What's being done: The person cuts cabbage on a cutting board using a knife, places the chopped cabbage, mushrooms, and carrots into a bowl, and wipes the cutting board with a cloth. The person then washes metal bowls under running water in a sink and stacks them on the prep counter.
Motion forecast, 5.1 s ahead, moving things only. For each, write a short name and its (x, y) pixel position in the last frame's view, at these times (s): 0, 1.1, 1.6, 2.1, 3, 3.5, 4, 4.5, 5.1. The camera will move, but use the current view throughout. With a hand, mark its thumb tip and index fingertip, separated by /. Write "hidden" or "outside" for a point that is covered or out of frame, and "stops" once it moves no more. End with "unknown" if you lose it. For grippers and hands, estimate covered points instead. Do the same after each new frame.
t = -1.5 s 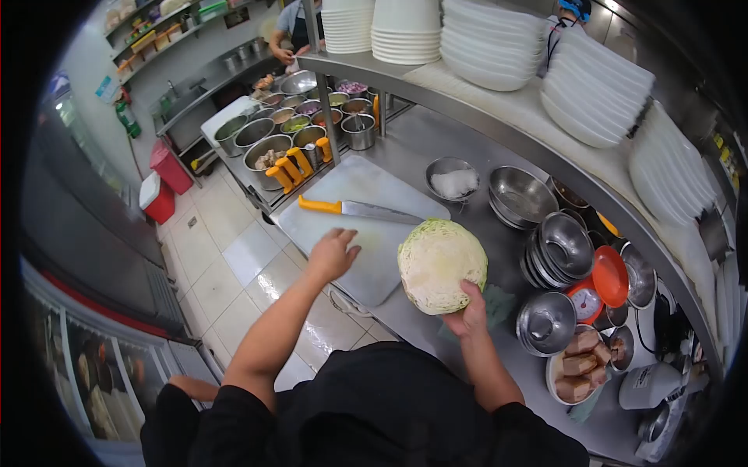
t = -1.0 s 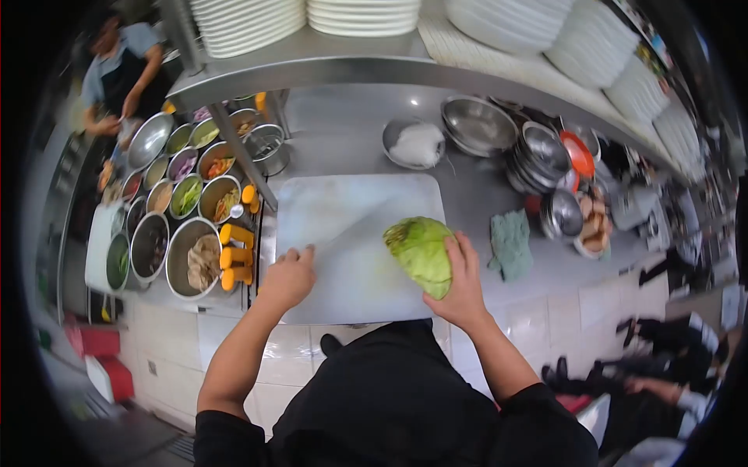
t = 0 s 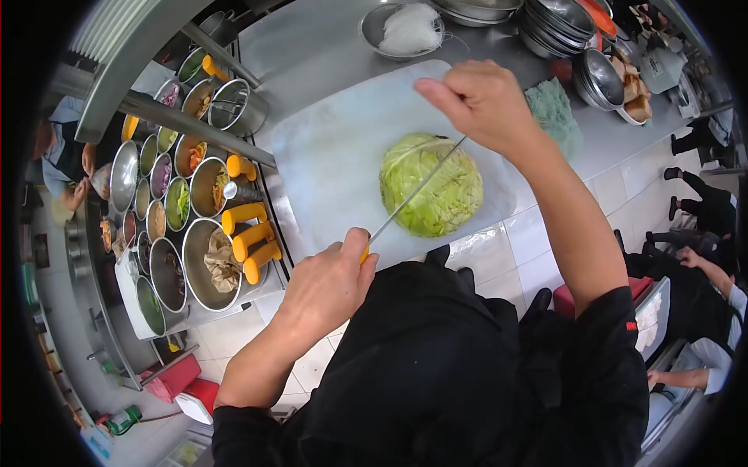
large knife with yellow handle: (404, 203) (408, 201) (420, 199) (405, 215) (323, 154) (323, 154) (323, 154) (316, 180) (280, 199)
green cabbage: (430, 184) (430, 184) (430, 184) (460, 201) (483, 178) stops
pale cabbage wedge: hidden hidden hidden (407, 173) (392, 150) (497, 110) (517, 78) (515, 72) (515, 72)
steel mixing bowl: (563, 14) (563, 14) (563, 14) (563, 14) (563, 14) (563, 14) (563, 14) (562, 6) (431, 88)
left hand: (371, 261)/(356, 242) (387, 246)/(372, 238) (394, 242)/(382, 233) (362, 286)/(347, 269) (377, 173)/(358, 155) (465, 52)/(454, 109) (457, 152)/(431, 128) (346, 251)/(314, 222) (301, 267)/(284, 252)
right hand: (420, 90)/(458, 101) (412, 111)/(436, 123) (465, 108)/(474, 97) (442, 232)/(463, 177) (405, 171)/(373, 127) (547, 159)/(548, 90) (534, 95)/(559, 86) (590, 36)/(581, 28) (502, 122)/(492, 108)

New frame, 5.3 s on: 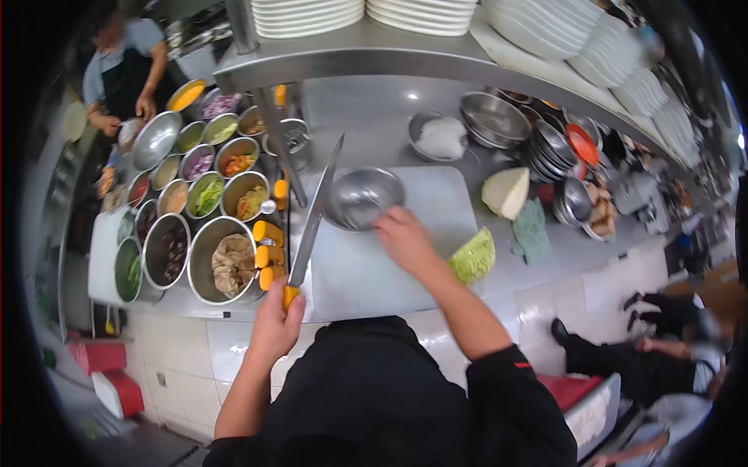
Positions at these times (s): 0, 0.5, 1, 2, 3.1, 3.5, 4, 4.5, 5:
large knife with yellow handle: (311, 231) (324, 281) (311, 275) (311, 275) (311, 275) (311, 275) (311, 275) (311, 275) (360, 249)
green cabbage: (472, 257) (464, 257) (452, 272) (390, 264) (188, 307) (187, 322) (158, 294) (344, 293) (457, 290)
steel mixing bowl: (363, 198) (343, 192) stops
loose green cabbage leaf: hidden hidden hidden hidden (192, 221) (224, 194) (232, 243) stops
left hand: (300, 300)/(289, 282) (295, 324)/(301, 303) (362, 317)/(368, 278) (325, 236)/(407, 217) (153, 300)/(197, 272) (150, 313)/(193, 289) (121, 287)/(151, 252) (324, 290)/(324, 243) (340, 299)/(341, 266)
right hand: (383, 233)/(378, 226) (448, 257)/(491, 247) (468, 285)/(458, 268) (413, 310)/(422, 303) (157, 239)/(157, 207) (195, 206)/(194, 189) (207, 237)/(202, 215) (341, 327)/(374, 258) (483, 297)/(462, 273)

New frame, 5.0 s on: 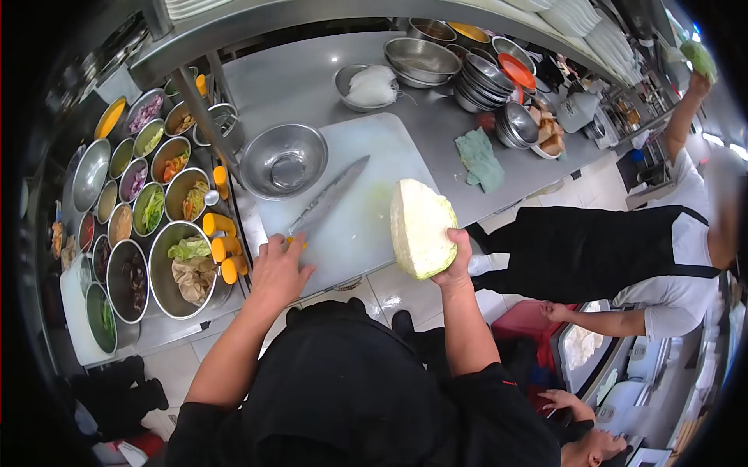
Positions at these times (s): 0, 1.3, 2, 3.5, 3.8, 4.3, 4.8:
large knife with yellow handle: (313, 212) (331, 238) (349, 221) (320, 236) (274, 285) (263, 298) (249, 315)
green cabbage: (422, 229) (374, 222) (381, 222) (412, 187) (389, 167) (383, 168) (383, 168)
pale cabbage core: hidden hidden (327, 195) (327, 195) (327, 195) (338, 205) (185, 250)
left hand: (308, 270)/(299, 236) (296, 295)/(297, 272) (323, 268)/(321, 258) (297, 278)/(290, 272) (262, 330)/(253, 327) (253, 332)/(248, 333) (244, 336)/(240, 331)
right hand: (451, 229)/(423, 211) (379, 240)/(394, 203) (386, 237)/(405, 204) (419, 196)/(438, 177) (398, 184)/(420, 167) (323, 215)/(336, 195) (184, 243)/(188, 210)

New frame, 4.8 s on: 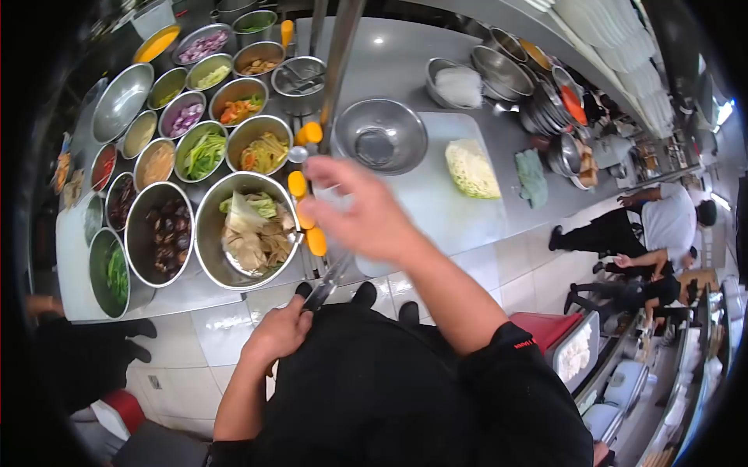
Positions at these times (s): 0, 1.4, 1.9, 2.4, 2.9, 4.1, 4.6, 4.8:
large knife with yellow handle: (320, 292) (382, 242) (403, 223) (413, 228) (423, 208) (440, 216) (436, 230) (433, 223)
green cabbage: (472, 168) (456, 209) (448, 205) (444, 205) (447, 212) (454, 214) stops
left hand: (310, 314)/(300, 308) (361, 281)/(346, 276) (378, 268)/(367, 263) (385, 272)/(375, 267) (403, 232)/(396, 226) (421, 248)/(416, 241) (412, 269)/(407, 262) (410, 248)/(403, 245)
right hand: (306, 202)/(313, 163) (449, 246)/(456, 224) (461, 214)/(471, 187) (460, 208)/(456, 181) (460, 210)/(460, 182) (464, 212)/(466, 190) (461, 221)/(467, 196) (454, 230)/(472, 191)

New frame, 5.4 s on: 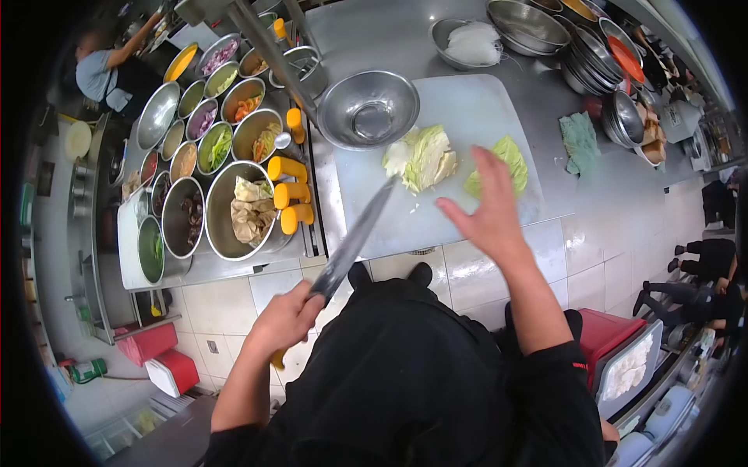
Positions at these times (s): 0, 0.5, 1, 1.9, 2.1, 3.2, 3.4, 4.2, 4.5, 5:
large knife with yellow handle: (341, 259) (367, 221) (377, 213) stops
chopped cabbage pieces: (421, 159) (429, 157) (390, 98) (370, 95) (379, 106) (378, 118) (378, 118) (428, 110) (365, 104) (369, 114)
left hand: (321, 298)/(314, 306) (355, 245)/(352, 244) (359, 208)/(349, 177) (349, 112)/(347, 97) (362, 115)/(349, 115) (375, 168)/(369, 150) (382, 164)/(385, 142) (430, 92)/(418, 93) (336, 90)/(336, 93) (341, 146)/(331, 129)
right hand: (442, 205)/(482, 144) (414, 169)/(450, 121) (400, 84)/(406, 71) (353, 103)/(367, 93) (374, 110)/(382, 108) (420, 161)/(430, 141) (426, 161)/(435, 148) (473, 126)/(479, 110) (405, 86)/(413, 70) (414, 117)/(434, 98)

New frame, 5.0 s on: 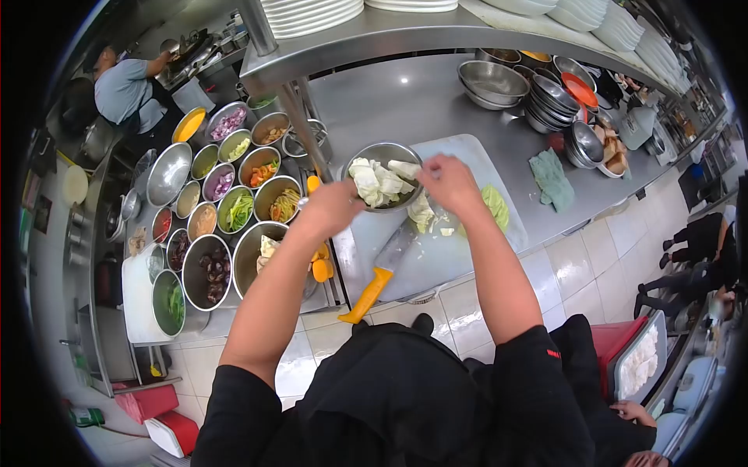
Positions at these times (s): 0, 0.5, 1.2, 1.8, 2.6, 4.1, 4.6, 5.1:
steel mixing bowl: (383, 176) (383, 175) (389, 171) (378, 176) (166, 288) (164, 292) (156, 292) (210, 267)
chopped cabbage pieces: (381, 181) (381, 181) (389, 171) (379, 177) (164, 289) (158, 300) (152, 295) (205, 270)
handful of dark mushrooms: hidden hidden hidden hidden hidden (157, 272) (171, 282) (221, 260)
left hand: (363, 206)/(351, 193) (376, 215)/(357, 199) (370, 189)/(366, 178) (363, 197)/(354, 184) (175, 324)/(164, 304) (166, 318)/(160, 295) (160, 321)/(153, 299) (194, 298)/(194, 274)
right hand: (417, 179)/(429, 161) (431, 204)/(434, 192) (441, 188)/(448, 168) (439, 241)/(436, 236) (241, 270)/(227, 251) (158, 276)/(152, 263) (161, 242)/(164, 237) (276, 228)/(280, 202)

